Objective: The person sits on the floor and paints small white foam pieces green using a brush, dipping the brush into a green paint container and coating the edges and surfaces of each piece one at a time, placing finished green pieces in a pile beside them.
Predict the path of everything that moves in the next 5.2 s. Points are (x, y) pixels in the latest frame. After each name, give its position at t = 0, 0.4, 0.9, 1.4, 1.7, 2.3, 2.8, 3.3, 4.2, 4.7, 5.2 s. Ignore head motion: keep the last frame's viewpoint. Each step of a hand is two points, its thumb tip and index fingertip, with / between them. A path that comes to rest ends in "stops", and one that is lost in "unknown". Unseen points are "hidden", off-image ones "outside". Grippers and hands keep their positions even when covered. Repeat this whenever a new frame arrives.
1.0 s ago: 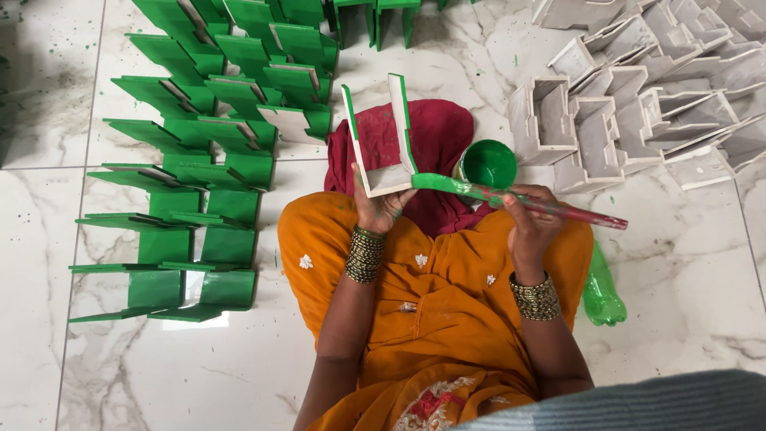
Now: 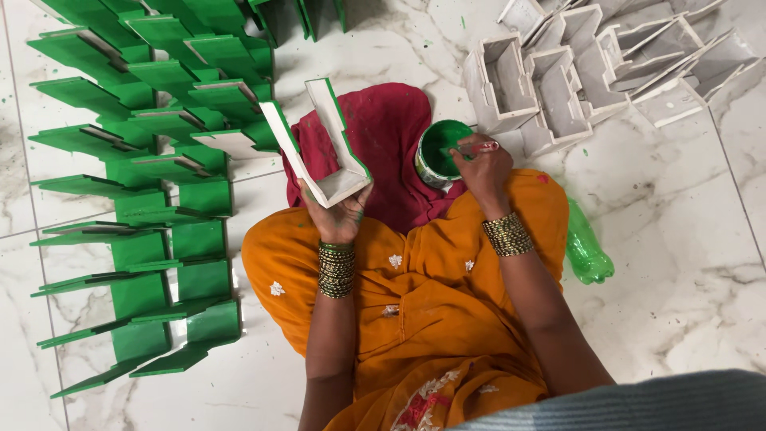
red-handled paintbrush: (473, 150) (523, 151) (554, 161) (498, 167) (478, 170) (490, 171) (482, 179) (483, 193) (443, 228) (438, 235) (436, 232)
left hand: (295, 185)/(335, 166) (294, 186)/(335, 167) (299, 186)/(341, 168) (302, 181)/(355, 163) (303, 181)/(357, 164) (303, 181)/(356, 163) (303, 178)/(355, 161) (302, 181)/(348, 160) stops
right hand: (452, 150)/(462, 146) (508, 148)/(518, 143) (546, 155)/(553, 154) (509, 162)/(511, 159) (480, 164)/(484, 159) (484, 163)/(493, 161) (474, 171)/(483, 166) (465, 187)/(477, 178) (421, 225)/(433, 215) (416, 232)/(426, 221) (416, 231)/(424, 220)

